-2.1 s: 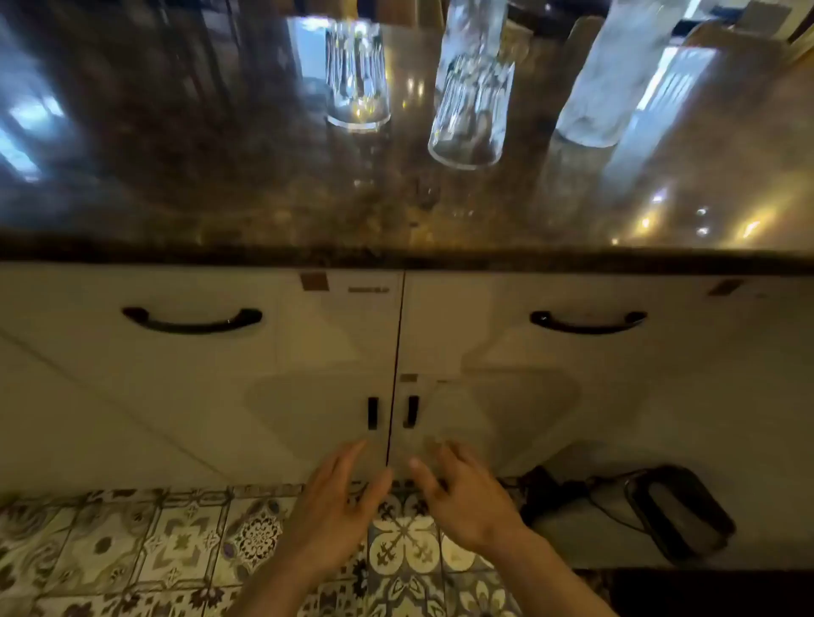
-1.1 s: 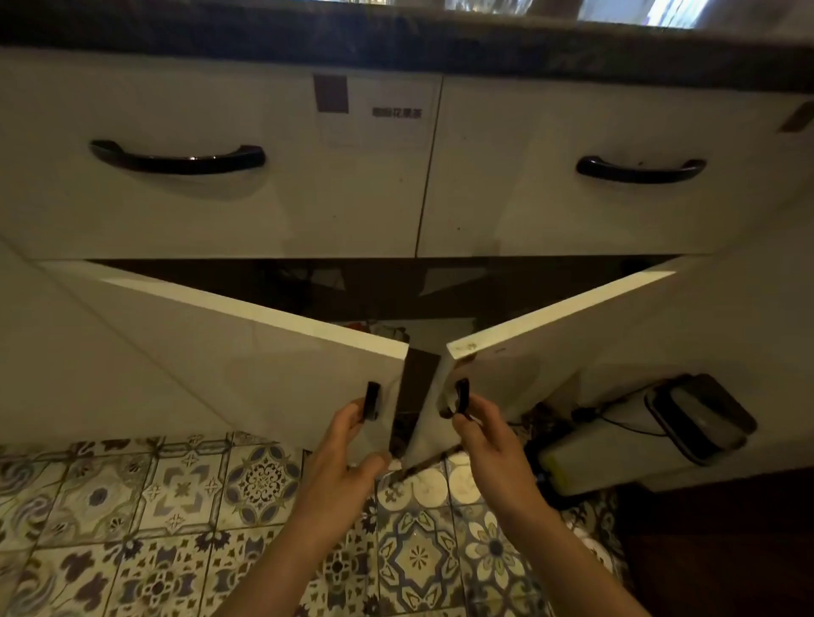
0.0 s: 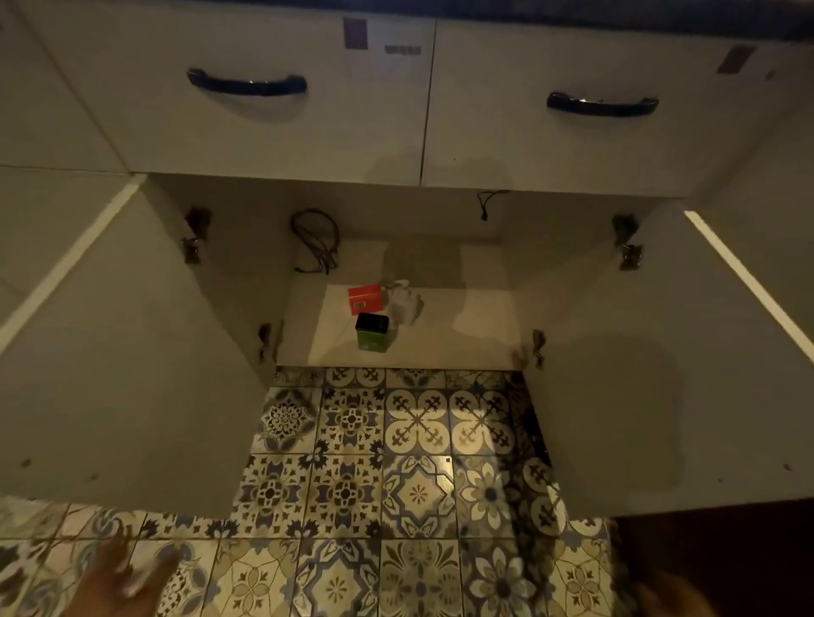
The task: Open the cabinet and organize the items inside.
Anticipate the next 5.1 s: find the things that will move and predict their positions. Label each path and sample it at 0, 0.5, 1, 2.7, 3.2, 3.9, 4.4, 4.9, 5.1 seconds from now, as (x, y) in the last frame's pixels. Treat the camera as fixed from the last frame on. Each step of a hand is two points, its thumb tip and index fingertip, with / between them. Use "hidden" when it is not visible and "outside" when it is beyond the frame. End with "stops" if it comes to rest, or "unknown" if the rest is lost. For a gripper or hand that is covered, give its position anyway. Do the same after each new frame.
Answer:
red cardboard box: (366, 299) (366, 299) (366, 299) (369, 302) (311, 306) (305, 304) (310, 304) (296, 303) (296, 303)
small white pill bottle: hidden hidden (406, 250) (389, 277) (341, 276) (294, 281) stops

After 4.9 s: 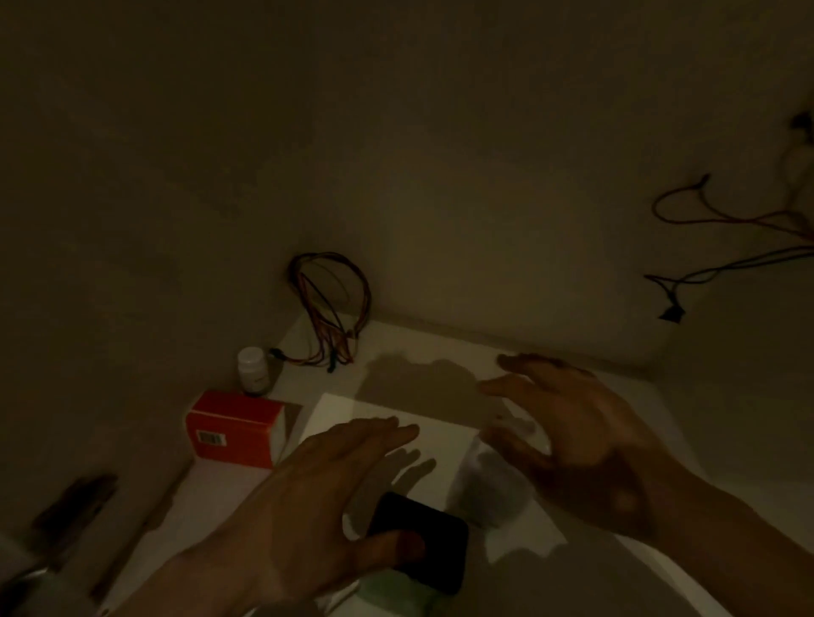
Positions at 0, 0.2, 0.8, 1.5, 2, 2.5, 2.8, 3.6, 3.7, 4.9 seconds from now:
green tin with black lid: (415, 553) (415, 553) (387, 541) (203, 544) (196, 539) (190, 533) (181, 529) (157, 518) stops
white pump bottle: (493, 473) (493, 473) (491, 482) (261, 454) (201, 432) (191, 436) (191, 444) stops
left hand: (420, 554)/(423, 423) outside/(464, 461) (378, 571)/(421, 490) outside/(205, 488) unknown
right hand: (486, 432)/(474, 376) (575, 513)/(590, 423) (486, 515)/(501, 447) (245, 486)/(262, 418) (212, 451)/(205, 413) (192, 468)/(194, 412) (279, 429)/(292, 394) (511, 468)/(525, 435) (518, 471)/(532, 438) unknown

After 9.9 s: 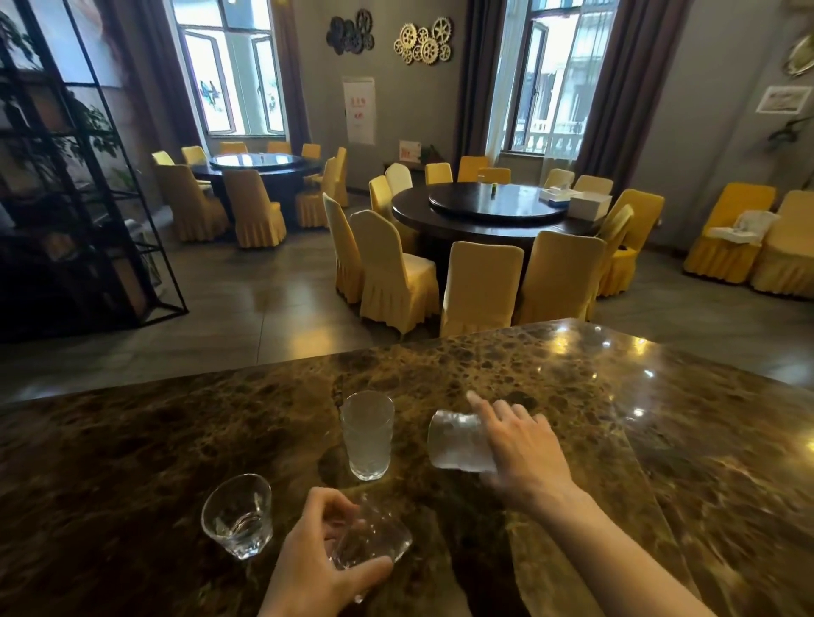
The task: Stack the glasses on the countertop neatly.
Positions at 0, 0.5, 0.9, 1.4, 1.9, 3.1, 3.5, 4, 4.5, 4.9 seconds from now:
short clear glass: (238, 516) (238, 516) (238, 516) (238, 516) (238, 516) (256, 496) stops
short clear glass: (370, 537) (394, 503) (397, 507) (398, 513) (397, 513) (254, 605) (250, 611) (262, 594) stops
tall textured glass: (368, 435) (368, 435) (368, 435) (368, 435) (368, 435) (368, 435) (368, 435) (368, 435) (372, 436) (364, 453)
tall frosted glass: (464, 441) (497, 448) (495, 451) (495, 452) (495, 453) (495, 453) (495, 453) (495, 453) (493, 454) (489, 463)
left hand: (400, 583)/(358, 511) (429, 539)/(382, 470) (431, 543)/(385, 477) (431, 554)/(383, 486) (306, 555)/(266, 490) (280, 513)/(277, 442) (287, 512)/(283, 442) (323, 461)/(305, 388) (387, 444)/(382, 380) (380, 464)/(373, 400)
right hand: (476, 470)/(467, 393) (465, 471)/(499, 424) (465, 477)/(499, 428) (463, 480)/(501, 429) (400, 574)/(426, 482) outside/(241, 528) outside/(237, 533) (402, 521)/(420, 466) (472, 456)/(507, 388) (473, 484)/(490, 412)

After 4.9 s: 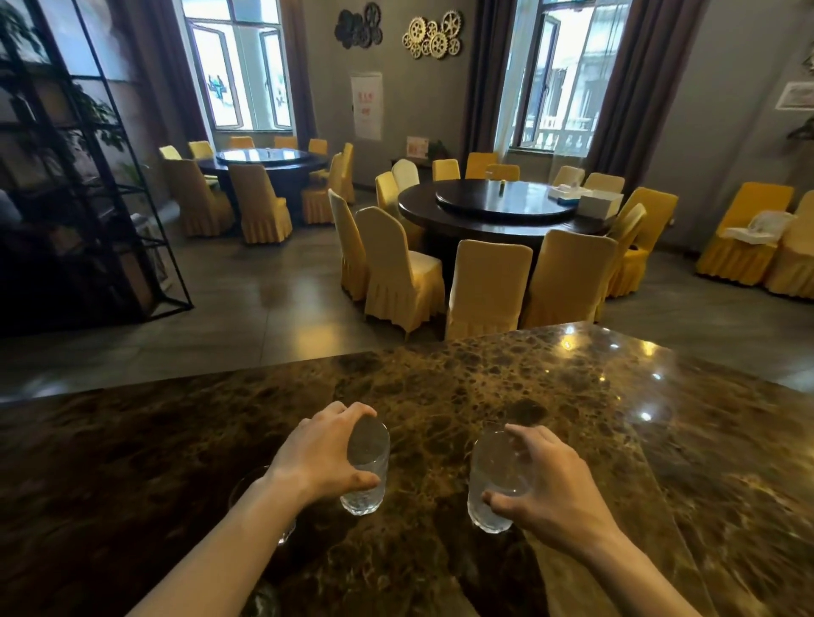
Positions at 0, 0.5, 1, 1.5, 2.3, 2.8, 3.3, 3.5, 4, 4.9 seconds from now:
short clear glass: (261, 502) (261, 502) (261, 502) (261, 502) (261, 502) (252, 515) (255, 514) (250, 516) (228, 545) outside
short clear glass: (258, 602) (258, 602) (258, 602) (258, 602) (258, 602) outside (274, 615) (277, 614) outside outside
tall frosted glass: (497, 480) (384, 593) (368, 584) (374, 577) (366, 598) stops
left hand: (381, 479)/(375, 409) (376, 489)/(373, 415) (382, 481)/(377, 411) (386, 476)/(377, 407) (298, 513)/(283, 447) outside/(239, 525) outside/(264, 552) outside/(266, 551) outside/(161, 581) outside
right hand: (480, 505)/(499, 426) outside/(365, 502) outside/(355, 490) (357, 616)/(352, 492) (380, 552)/(383, 473) (270, 528)/(218, 462) (272, 525)/(228, 478) (265, 530)/(229, 476) (249, 575)/(216, 490) outside

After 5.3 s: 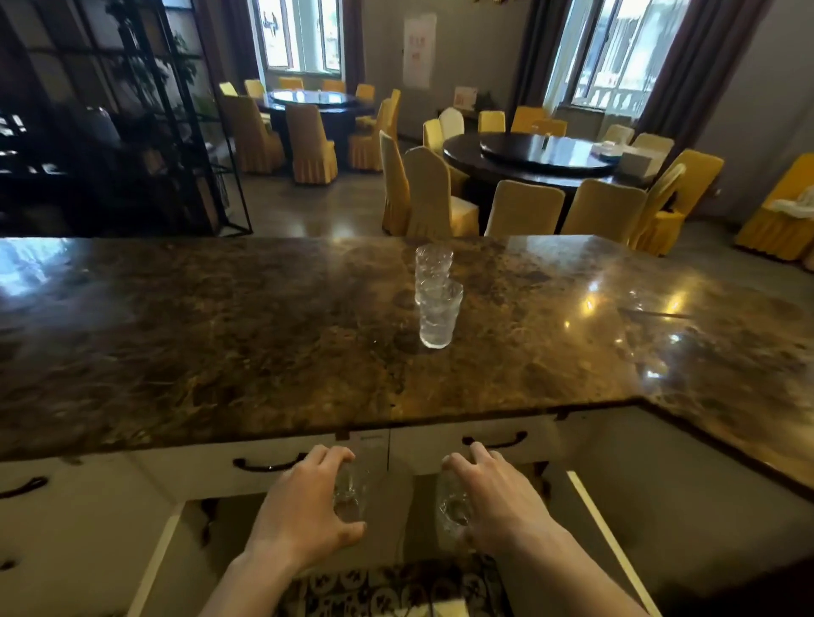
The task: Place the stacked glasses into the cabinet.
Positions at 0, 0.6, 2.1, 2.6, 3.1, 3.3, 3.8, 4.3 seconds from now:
short clear glass: (455, 505) (410, 577) hidden hidden (364, 529) (364, 529) (364, 529) hidden
short clear glass: (347, 492) (343, 575) (364, 493) (365, 489) (361, 490) (361, 490) (361, 490) hidden
left hand: (376, 521)/(362, 447) (357, 605)/(348, 536) (366, 506)/(361, 481) (369, 501)/(363, 478) (368, 499)/(358, 475) (367, 519)/(358, 497) (376, 535)/(363, 507) (422, 564)/(394, 513)
right hand: (451, 533)/(441, 456) (408, 602)/(404, 543) unknown

